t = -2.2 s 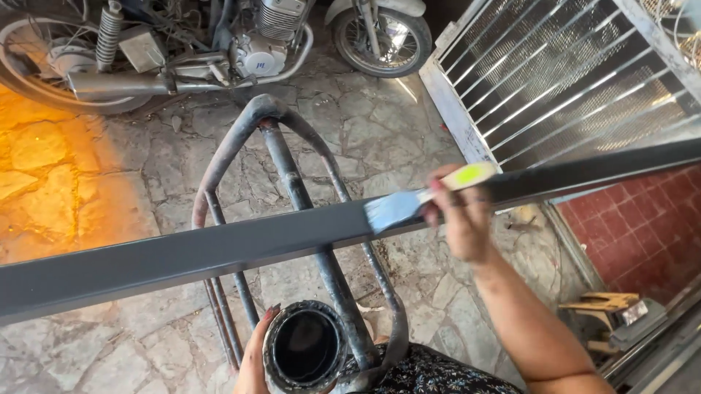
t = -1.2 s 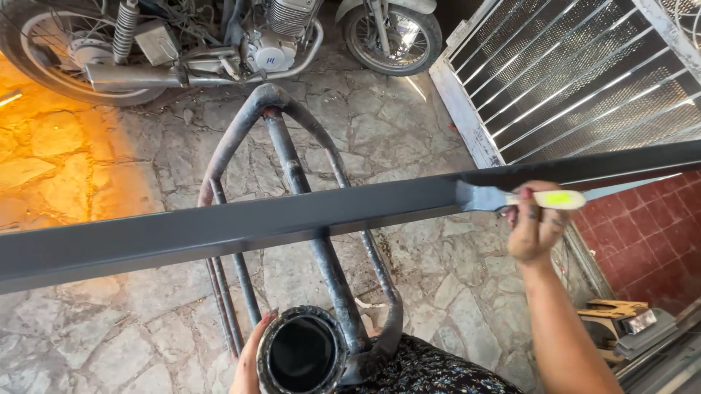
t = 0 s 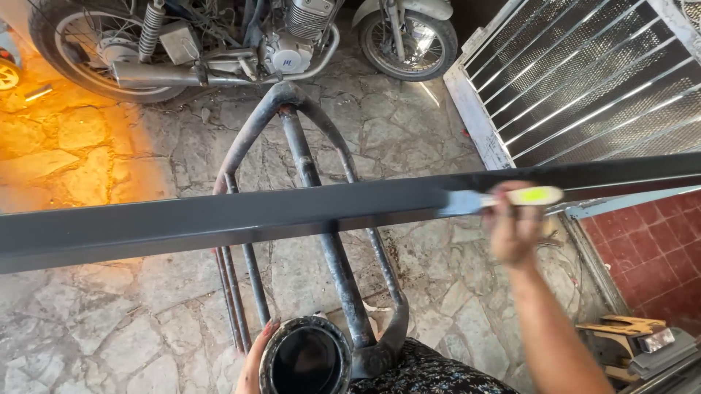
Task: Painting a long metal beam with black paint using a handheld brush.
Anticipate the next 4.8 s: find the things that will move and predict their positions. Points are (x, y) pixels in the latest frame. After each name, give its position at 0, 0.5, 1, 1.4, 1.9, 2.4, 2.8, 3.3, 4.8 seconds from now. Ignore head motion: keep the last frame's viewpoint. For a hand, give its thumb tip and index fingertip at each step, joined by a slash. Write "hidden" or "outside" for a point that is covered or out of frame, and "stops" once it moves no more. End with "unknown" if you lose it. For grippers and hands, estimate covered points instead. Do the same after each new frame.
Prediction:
paintbrush with wooden handle and yellow sticker: (495, 200) (509, 169) (533, 134) (514, 131) (490, 154) (549, 157) (565, 246) (527, 257) (525, 169)
open can of black paint: (306, 359) (326, 356) (383, 344) (439, 332) (444, 313) (428, 300) (466, 281) (475, 275) (422, 292)
left hand: (307, 389)/(268, 323) (346, 374)/(295, 317) unknown
right hand: (498, 195)/(492, 192) (505, 160)/(498, 157) (530, 124)/(518, 133) (517, 124)/(507, 125) (502, 142)/(492, 147) (553, 145)/(546, 145) (573, 236)/(564, 240) (527, 256)/(516, 262) (546, 158)/(535, 158)

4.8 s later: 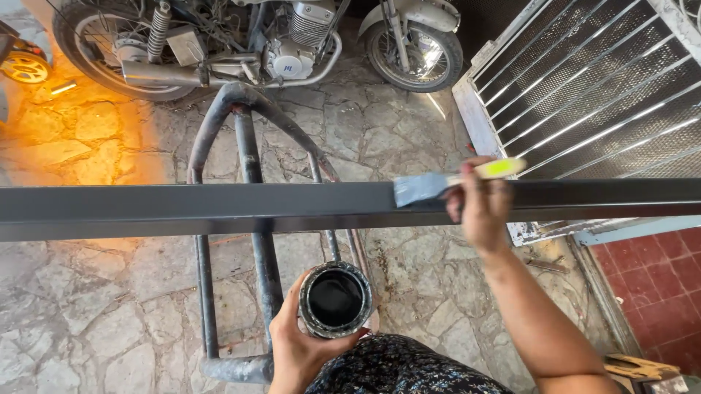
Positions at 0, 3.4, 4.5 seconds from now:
paintbrush with wooden handle and yellow sticker: (458, 180) (652, 199) (408, 178)
open can of black paint: (335, 300) (389, 317) (350, 324)
left hand: (361, 329)/(309, 270) (427, 331)/(363, 290) (391, 337)/(324, 283)
right hand: (478, 168)/(470, 169) (653, 189)/(647, 192) (422, 171)/(415, 170)

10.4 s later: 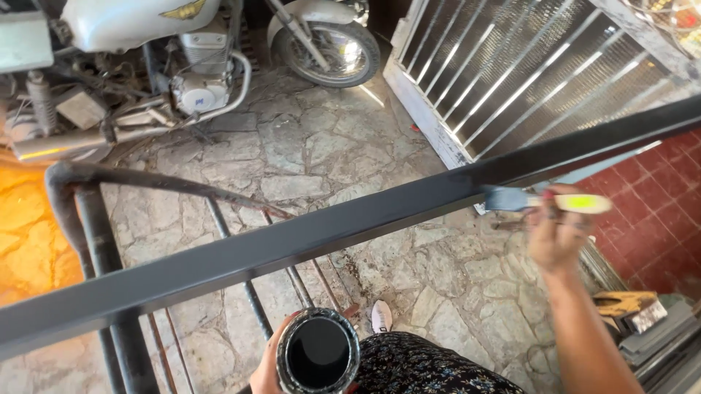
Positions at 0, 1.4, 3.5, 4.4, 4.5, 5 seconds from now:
paintbrush with wooden handle and yellow sticker: (541, 201) (288, 202) (521, 135) (511, 271) (504, 271) (500, 280)
open can of black paint: (318, 351) outside (385, 320) (467, 293) (468, 294) (447, 296)
left hand: (362, 380)/(293, 314) outside/(249, 366) (434, 333)/(360, 287) (483, 326)/(437, 270) (482, 328)/(439, 270) (462, 336)/(417, 269)
right hand: (544, 197)/(538, 197) (287, 196)/(282, 196) (520, 124)/(512, 128) (514, 282)/(511, 284) (506, 280)/(500, 280) (507, 275)/(498, 280)

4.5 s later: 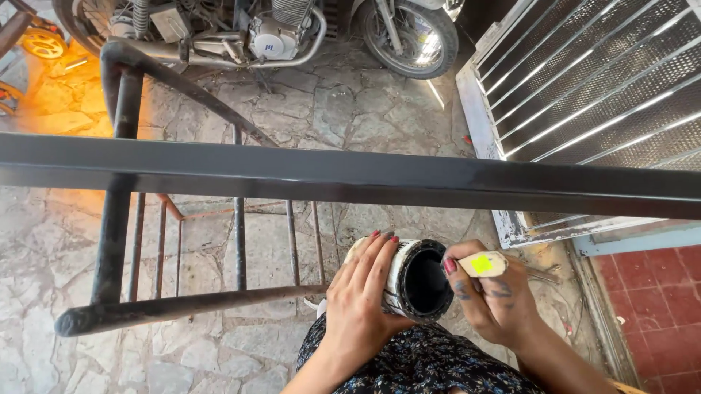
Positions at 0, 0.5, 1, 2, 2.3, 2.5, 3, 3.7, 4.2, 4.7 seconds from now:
paintbrush with wooden handle and yellow sticker: (457, 266) (450, 276) (535, 248) (521, 158) (516, 151) (577, 148) (570, 141) (547, 167) (604, 184) (651, 179)
open can of black paint: (416, 280) (398, 278) (370, 272) (358, 272) (356, 274) (346, 279) (324, 277) (326, 264) (341, 268) (340, 268)
left hand: (421, 322)/(392, 242) (399, 323)/(375, 238) (382, 309)/(348, 234) (390, 292)/(328, 245) (389, 294)/(326, 248) (379, 295)/(315, 252) (360, 296)/(299, 252) (359, 290)/(305, 236) (368, 293)/(316, 232) (374, 296)/(323, 236)
right hand: (453, 273)/(451, 276) (459, 273)/(449, 275) (553, 244)/(548, 238) (540, 148)/(533, 146) (530, 142)/(524, 142) (579, 136)/(569, 139) (567, 129)/(564, 130) (564, 157)/(560, 156) (609, 174)/(607, 173) (655, 164)/(649, 168)

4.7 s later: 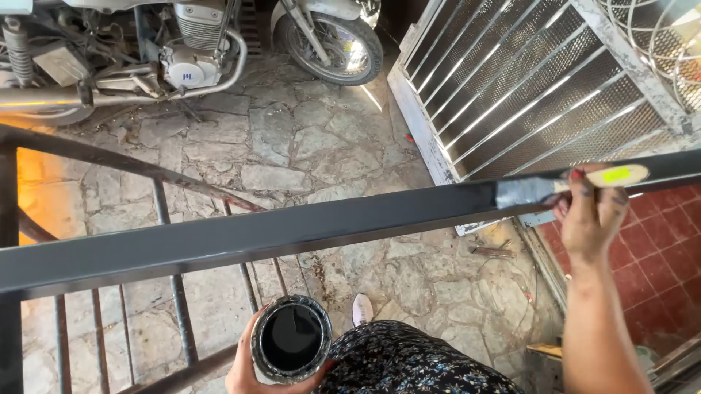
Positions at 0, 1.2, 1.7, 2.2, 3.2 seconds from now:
paintbrush with wooden handle and yellow sticker: (567, 185) (512, 154) (523, 178) (557, 191) (468, 182)
open can of black paint: (291, 338) hidden hidden (371, 320) (276, 375)
right hand: (567, 171)/(564, 174) (521, 143)/(511, 149) (527, 164)/(515, 168) (561, 191)/(549, 192) (480, 171)/(477, 172)

